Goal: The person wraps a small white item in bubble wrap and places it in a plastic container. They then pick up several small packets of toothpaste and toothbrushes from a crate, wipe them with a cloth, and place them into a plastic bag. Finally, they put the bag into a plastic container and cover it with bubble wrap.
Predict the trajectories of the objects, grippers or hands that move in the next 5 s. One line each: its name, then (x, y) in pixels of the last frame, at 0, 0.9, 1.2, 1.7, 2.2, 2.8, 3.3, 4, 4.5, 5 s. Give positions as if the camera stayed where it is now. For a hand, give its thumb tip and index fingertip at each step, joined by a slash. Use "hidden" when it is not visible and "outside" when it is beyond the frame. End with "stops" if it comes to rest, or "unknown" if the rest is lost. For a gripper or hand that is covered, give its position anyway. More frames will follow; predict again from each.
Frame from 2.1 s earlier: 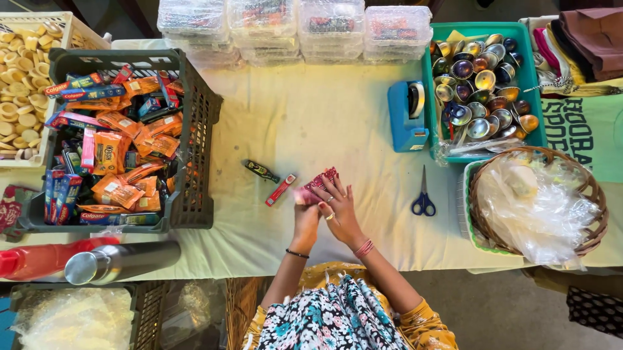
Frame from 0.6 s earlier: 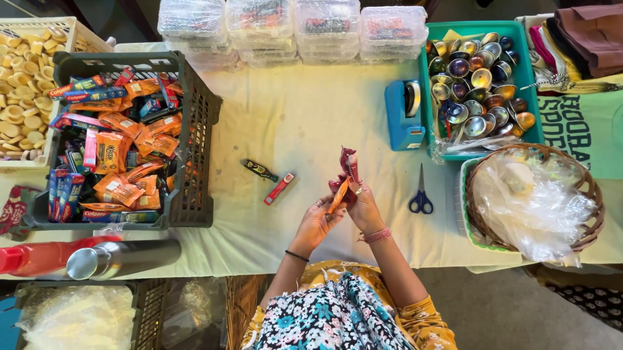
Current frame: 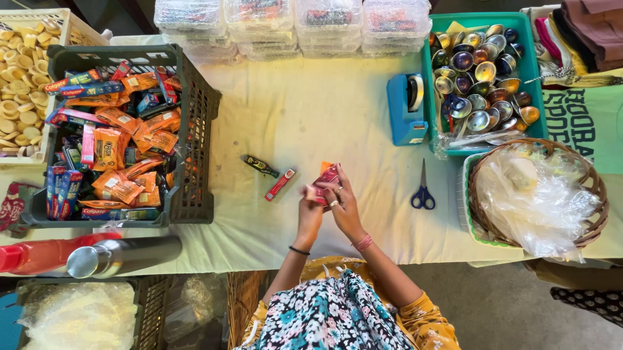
red patterned cloth: (326, 184) (347, 174) (338, 178) (339, 182) (332, 188) (323, 192) (327, 195) (357, 174) (333, 174) (331, 179)
orange sachet: (326, 168) (341, 202) (336, 202) (321, 193) (306, 184) (329, 216) (319, 211) (319, 184) (329, 197) (320, 186)
left hand: (324, 194)/(330, 189) (337, 200)/(342, 199) (333, 198)/(338, 203) (295, 180)/(296, 170) (292, 182)/(293, 170) (306, 185)/(309, 180) (318, 189)/(319, 182) (312, 189)/(307, 178) (330, 202)/(326, 193) (321, 191)/(318, 186)
right hand: (327, 189)/(323, 181) (361, 175)/(343, 178) (350, 178)/(335, 181) (342, 184)/(338, 177) (336, 191)/(332, 181) (327, 194)/(318, 199) (327, 199)/(320, 194) (357, 180)/(352, 173) (343, 181)/(340, 177) (337, 183)/(330, 182)

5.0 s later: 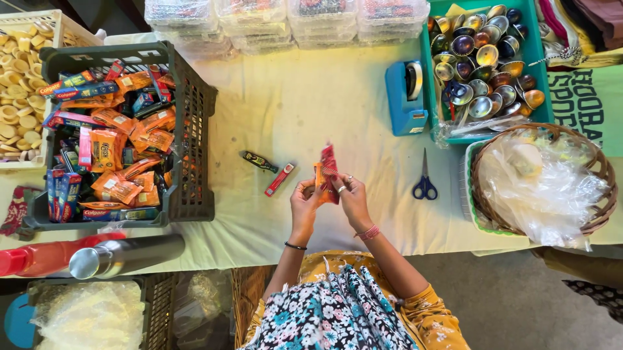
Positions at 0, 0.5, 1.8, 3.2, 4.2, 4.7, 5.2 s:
red patterned cloth: (330, 173) (312, 173) (331, 198) (323, 184) (352, 169) (316, 183) (325, 180)
orange sachet: (319, 181) hidden (312, 175) (327, 164) (339, 186) (321, 183) (303, 180)
left hand: (320, 186)/(317, 181) (298, 178)/(318, 170) (316, 186)/(309, 171) (302, 181)/(322, 173) (334, 189)/(333, 172) (295, 172)/(317, 160) (294, 177)/(309, 164)
right hand: (336, 177)/(329, 177) (317, 202)/(309, 183) (336, 190)/(337, 178) (328, 195)/(332, 188) (355, 163)/(351, 161) (322, 192)/(321, 172) (331, 192)/(323, 173)

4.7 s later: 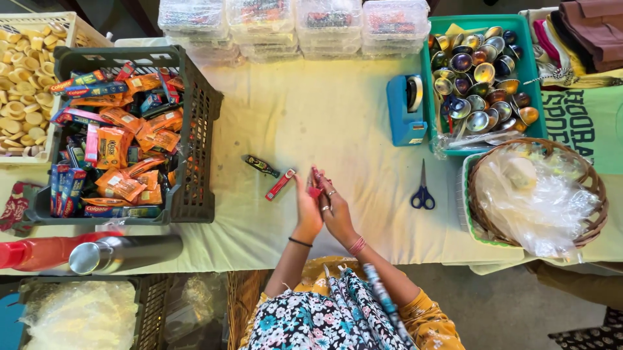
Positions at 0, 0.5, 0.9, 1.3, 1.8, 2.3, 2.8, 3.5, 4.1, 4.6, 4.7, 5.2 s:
red patterned cloth: (315, 187) (324, 184) (330, 192) (362, 179) (346, 182) (341, 182) (364, 186) (329, 194) (344, 179) (336, 180) (343, 177) (327, 194)
orange sachet: (321, 186) (303, 183) (308, 178) (258, 186) (231, 197) stops
small red and blue toothpaste box: (279, 185) (279, 185) (279, 185) (279, 185) (290, 182) (332, 194) (350, 200) (318, 185) (334, 197) (337, 165) (347, 165) (330, 202)
left hand: (295, 175)/(317, 164) (294, 180)/(309, 168) (316, 183)/(319, 171) (267, 189)/(268, 190) (293, 195)/(284, 184) (338, 204)/(334, 189) (343, 211)/(337, 196) (318, 180)/(318, 166) (338, 201)/(334, 182) (333, 193)/(328, 164) (338, 200)/(335, 174) (342, 214)/(325, 166)
right hand: (322, 195)/(321, 176) (330, 196)/(322, 176) (335, 187)/(332, 187) (373, 177)/(362, 173) (359, 180)/(349, 177) (347, 180)/(335, 182) (370, 180)/(361, 183) (332, 189)/(320, 200) (346, 181)/(339, 177) (337, 180)/(326, 178) (351, 172)/(336, 172) (335, 191)/(319, 189)

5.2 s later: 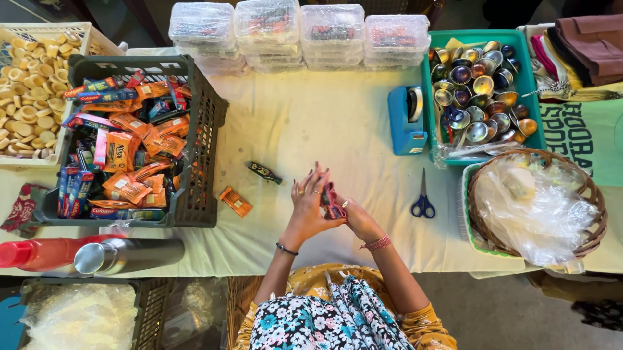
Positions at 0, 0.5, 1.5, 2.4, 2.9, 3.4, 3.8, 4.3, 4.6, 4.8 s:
red patterned cloth: (330, 200) (345, 186) (361, 188) (327, 193) (351, 186) (341, 197) (335, 206) (341, 195) (344, 196) (338, 177)
small red and blue toothpaste box: (332, 207) (343, 215) (343, 208) (327, 184) (275, 199) stops
small black tube with green cap: (263, 172) (263, 172) (263, 172) (263, 172) (263, 172) (263, 172) (263, 172) (263, 172) (271, 165) (313, 163)
left hand: (344, 220)/(328, 172) (353, 240)/(330, 189) (332, 214)/(341, 222) (306, 191)/(323, 209) (253, 201)/(249, 195) (306, 198)/(311, 171) (328, 219)/(339, 193) (285, 186)/(273, 156) (269, 177)/(264, 169) (306, 173)/(306, 168)
right hand: (338, 197)/(322, 195) (347, 186)/(336, 187) (369, 181)/(354, 186) (330, 199)/(322, 197) (358, 188)/(348, 182) (345, 198)/(337, 190) (324, 208)/(321, 209) (339, 195)/(334, 193) (348, 190)/(343, 185) (342, 176)/(337, 169)

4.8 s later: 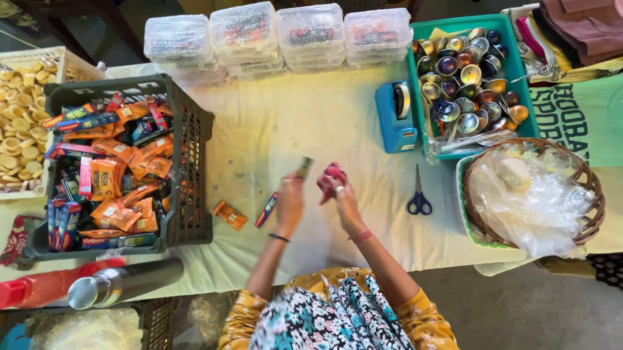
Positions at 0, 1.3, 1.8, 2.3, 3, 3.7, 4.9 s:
red patterned cloth: (332, 180) (331, 173) (316, 184) (311, 180) (338, 181) (328, 185) (327, 196)
small black tube with green cap: (304, 170) (328, 197) (318, 179) (325, 189) (333, 203) (324, 209) (327, 192)
left hand: (299, 179)/(299, 173) (329, 199)/(330, 211) (318, 197)/(320, 199) (318, 202)/(322, 202) (333, 208)/(335, 221) (321, 204)/(327, 219) (324, 204)/(328, 220)
right hand: (335, 179)/(330, 172) (339, 169)/(330, 159) (320, 192)/(317, 175) (316, 189)/(310, 171) (350, 181)/(337, 179) (335, 183)/(322, 187) (337, 183)/(321, 189)

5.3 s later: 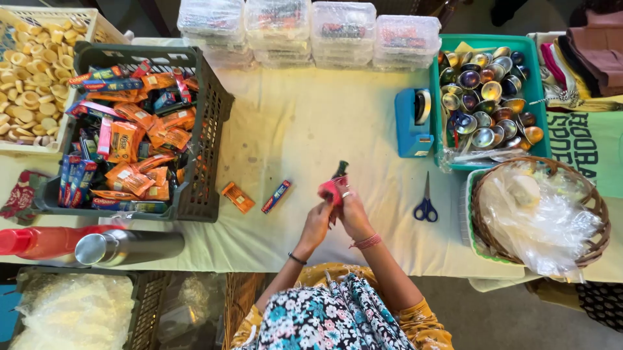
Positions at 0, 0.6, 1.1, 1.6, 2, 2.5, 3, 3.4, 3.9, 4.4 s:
red patterned cloth: (332, 192) (340, 187) (330, 195) (326, 201) (352, 188) (346, 181) (353, 180) (339, 189) (329, 199) (347, 174)
small black tube with green cap: (339, 175) (345, 186) (338, 180) (341, 193) (344, 204) (337, 206) (340, 202) (345, 179) (345, 193) (345, 206)
left hand: (328, 198)/(335, 216) (334, 206)/(343, 222) (327, 205)/(332, 224) (309, 184)/(316, 179) (333, 208)/(329, 207) (328, 202)/(336, 222) (330, 200)/(337, 219) (332, 201)/(334, 217) (317, 193)/(316, 179) (338, 203)/(345, 214)
right hand: (341, 183)/(324, 189) (355, 182)/(334, 184) (341, 183)/(325, 189) (332, 194)/(322, 209) (361, 179)/(350, 182) (353, 181)/(347, 175) (357, 179)/(356, 179) (348, 185)/(337, 189) (339, 198)/(330, 206) (359, 181)/(354, 177)

